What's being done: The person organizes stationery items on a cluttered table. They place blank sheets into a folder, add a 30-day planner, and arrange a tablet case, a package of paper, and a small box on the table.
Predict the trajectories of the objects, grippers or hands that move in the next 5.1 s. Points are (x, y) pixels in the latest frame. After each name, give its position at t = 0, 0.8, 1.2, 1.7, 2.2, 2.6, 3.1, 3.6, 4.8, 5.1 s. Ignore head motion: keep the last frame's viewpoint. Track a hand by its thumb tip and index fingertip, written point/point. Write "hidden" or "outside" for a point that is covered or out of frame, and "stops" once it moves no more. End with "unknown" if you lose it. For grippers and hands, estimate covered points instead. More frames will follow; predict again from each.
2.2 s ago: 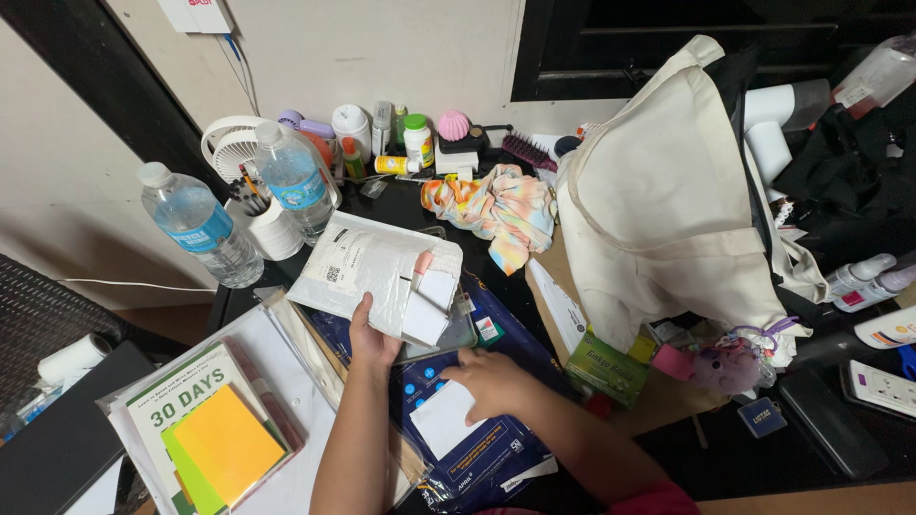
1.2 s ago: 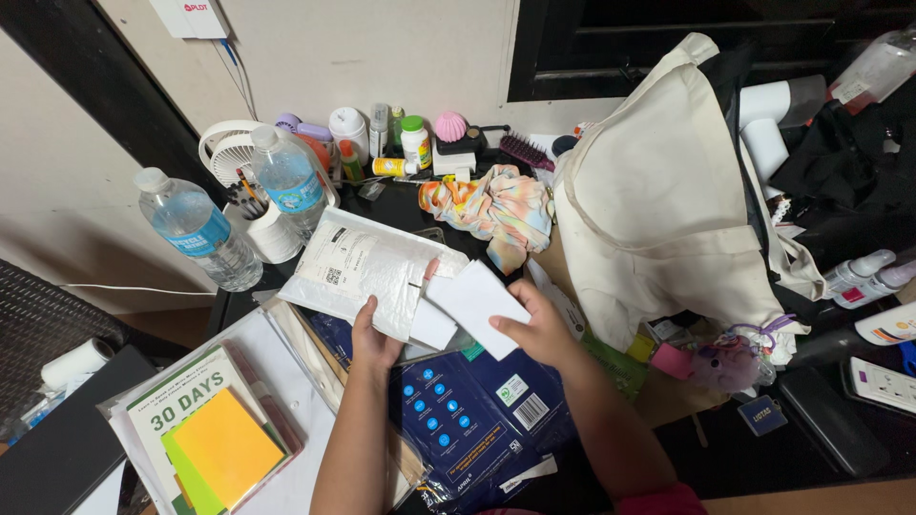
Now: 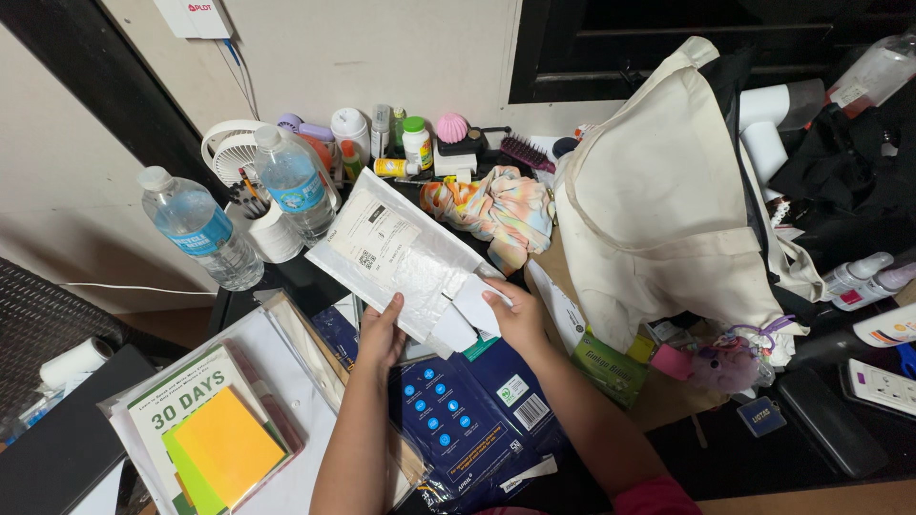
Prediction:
folded blank white sheets: (477, 303) (474, 289) (473, 296) (485, 296) (471, 296) (469, 297) (453, 280) (450, 278) hidden hidden
right hand: (485, 295)/(484, 281) (486, 300)/(493, 276) (475, 308)/(477, 287) (495, 296)/(503, 280) (472, 311)/(472, 290) (477, 309)/(477, 290) (495, 293)/(497, 289) (494, 333)/(513, 309) (491, 326)/(493, 310) (496, 326)/(502, 311)

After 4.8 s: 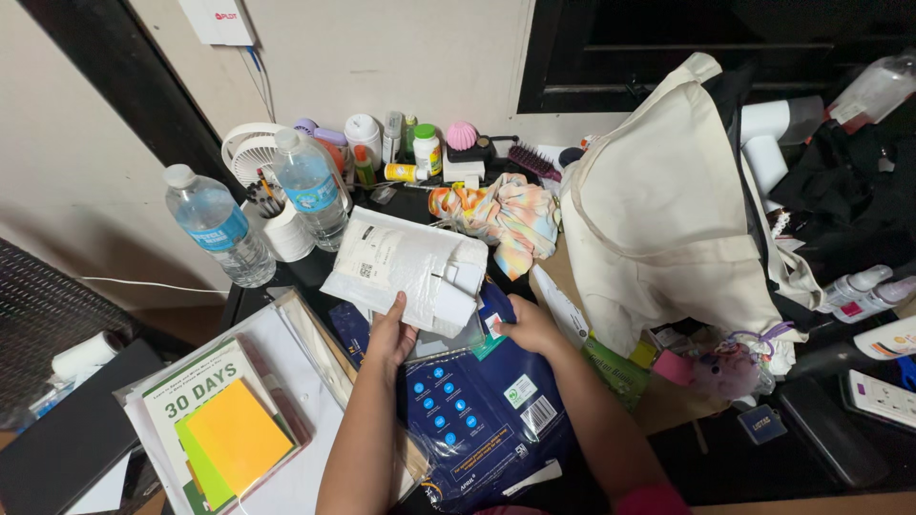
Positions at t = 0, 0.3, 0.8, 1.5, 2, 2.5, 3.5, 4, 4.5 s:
white padded mailer envelope: (405, 269) (403, 267) (389, 268) (393, 270) (400, 267) (404, 269) (436, 277) (481, 249) (507, 251)
tablet in case with black cover and clear patterned back: (455, 339) (455, 339) (455, 339) (455, 339) (455, 339) (455, 339) (455, 339) (455, 339) (437, 291)
left hand: (402, 293)/(402, 284) (397, 292)/(399, 281) (368, 292)/(388, 281) (373, 293)/(391, 284) (383, 293)/(397, 287) (387, 292)/(398, 287) (424, 306)/(428, 304) (425, 305)/(419, 289) (403, 302)/(394, 288)
right hand: (496, 328)/(498, 312) (501, 328)/(507, 313) (471, 325)/(467, 300) (454, 308)/(463, 291) (515, 283)/(514, 282) (501, 268)/(506, 270) (474, 297)/(473, 284) (505, 280)/(515, 257) (528, 275)/(535, 255)

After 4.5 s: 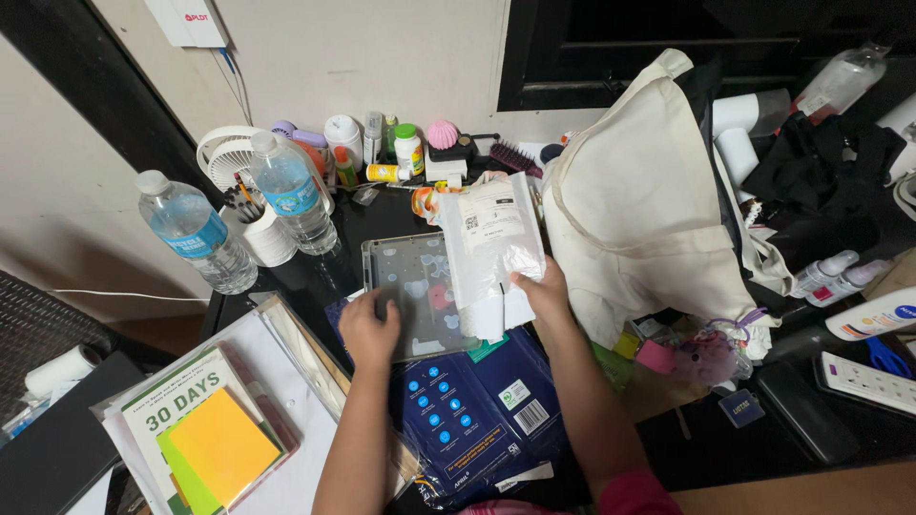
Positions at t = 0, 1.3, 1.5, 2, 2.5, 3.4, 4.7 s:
white padded mailer envelope: (492, 250) (484, 249) (493, 246) (509, 233) (515, 211) stops
tablet in case with black cover and clear patterned back: (419, 295) (403, 274) (397, 267) (388, 255) (417, 275) (429, 258) (441, 264)
left hand: (390, 304)/(380, 291) (362, 303)/(354, 291) (356, 304)/(350, 294) (350, 312)/(336, 307) (372, 312)/(348, 315) (349, 298)/(314, 306) (452, 326)/(451, 307)
right hand: (513, 274)/(520, 253) (502, 280)/(510, 261) (507, 278)/(521, 260) (502, 277)/(532, 245) (477, 328)/(466, 294) (540, 283)/(544, 270) (480, 294)/(474, 280)

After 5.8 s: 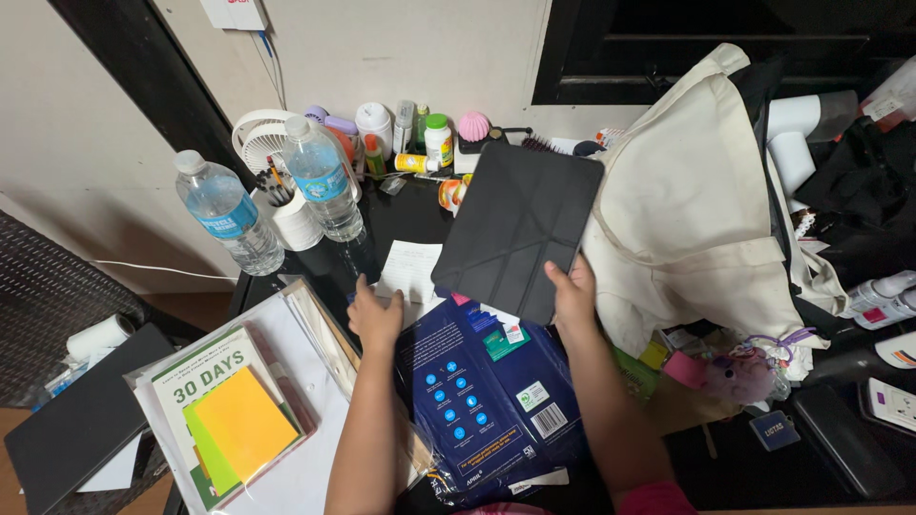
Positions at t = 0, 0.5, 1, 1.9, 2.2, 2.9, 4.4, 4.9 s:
small lined note sheet: (411, 269) (411, 269) (413, 271) (426, 261) (460, 303) (430, 340) (352, 368) (348, 397)
clear plastic folder holding papers and a planner: (268, 403) (268, 403) (268, 403) (268, 403) (268, 403) (281, 426) (279, 433) (274, 439)
left hand: (402, 294)/(361, 276) (417, 308)/(369, 276) (405, 308)/(393, 287) (416, 286)/(411, 286) (469, 310)/(470, 302) (358, 395)/(373, 380) (367, 408)/(366, 380) (373, 402)/(370, 375)
right hand: (547, 265)/(554, 239) (557, 261)/(557, 242) (551, 270)/(573, 237) (502, 294)/(494, 286) (504, 283)/(488, 298) (489, 327)/(479, 322) (418, 351)/(408, 335) (405, 373)/(392, 371)

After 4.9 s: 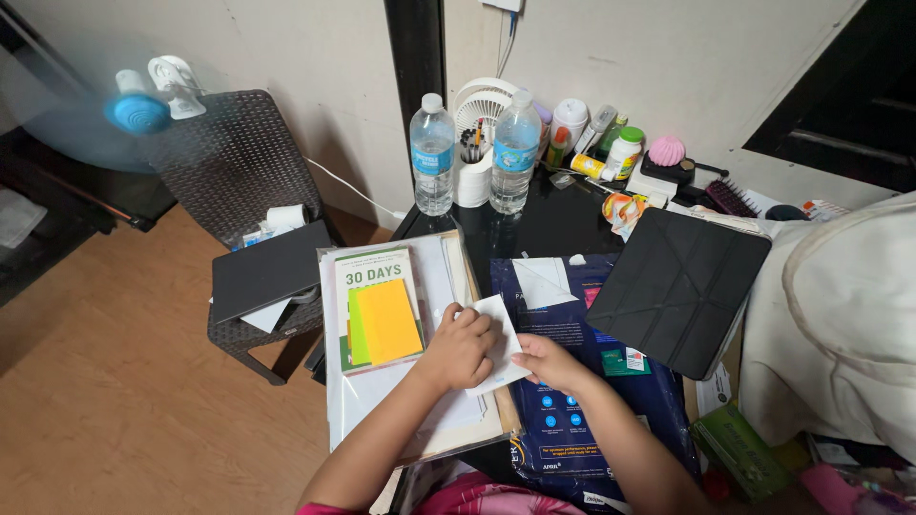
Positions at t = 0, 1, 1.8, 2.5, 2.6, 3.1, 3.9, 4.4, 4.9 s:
tablet in case with black cover and clear patterned back: (678, 290) (678, 290) (678, 290) (678, 290) (678, 290) (678, 290) (671, 296) (671, 288) (750, 289)
small lined note sheet: (497, 345) (385, 331) (371, 329) (386, 327) (389, 326) (413, 335) stops
left hand: (486, 364)/(491, 340) (371, 326)/(363, 307) (338, 344)/(336, 328) (345, 343)/(336, 331) (355, 343)/(334, 330) (388, 322)/(366, 291) (505, 316)/(484, 306) (522, 327)/(490, 300) (527, 317)/(509, 295)
right hand: (511, 356)/(499, 348) (430, 355)/(418, 345) (415, 339)/(404, 335) (407, 340)/(410, 339) (410, 336)/(412, 335) (554, 302)/(550, 299) (661, 350)/(732, 339) (674, 336)/(694, 322) (725, 351)/(762, 338)

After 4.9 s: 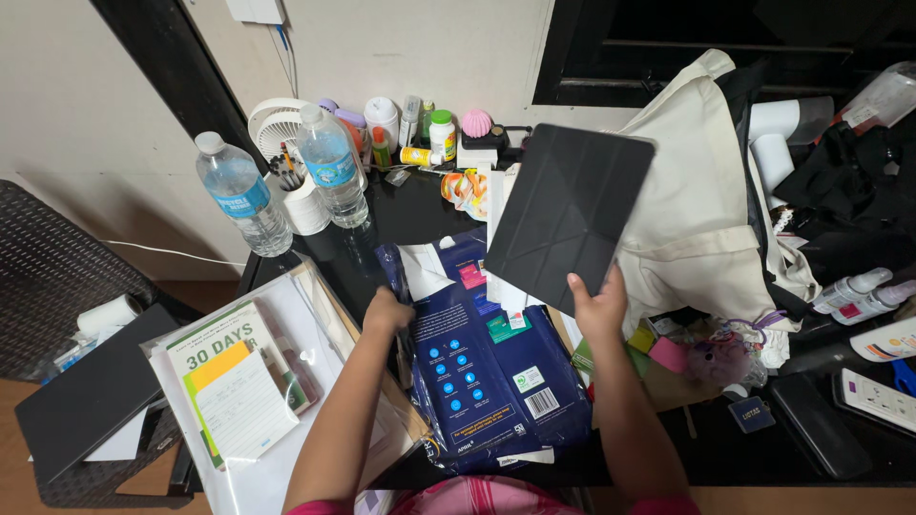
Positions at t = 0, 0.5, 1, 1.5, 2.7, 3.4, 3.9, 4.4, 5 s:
tablet in case with black cover and clear patterned back: (570, 217) (554, 239) (569, 234) (580, 233) (486, 315) (472, 341) stops
dark blue package of paper: (481, 346) (488, 346) (457, 292) (415, 271) (302, 220) (311, 221) (395, 217) (427, 225) (486, 273)
left hand: (412, 312)/(389, 298) (419, 291)/(411, 269) (386, 262)/(373, 240) (335, 250)/(320, 232) (216, 284)/(185, 283) (234, 284)/(204, 284) (316, 268)/(303, 260) (351, 273)/(341, 265) (400, 309)/(382, 286)
right hand: (572, 276)/(593, 254) (561, 299)/(575, 279) (574, 293)/(598, 274) (579, 293)/(600, 272) (515, 337)/(514, 318) (508, 349)/(522, 324) (514, 284)/(515, 256) (530, 198)/(502, 215) (516, 228)/(504, 241)

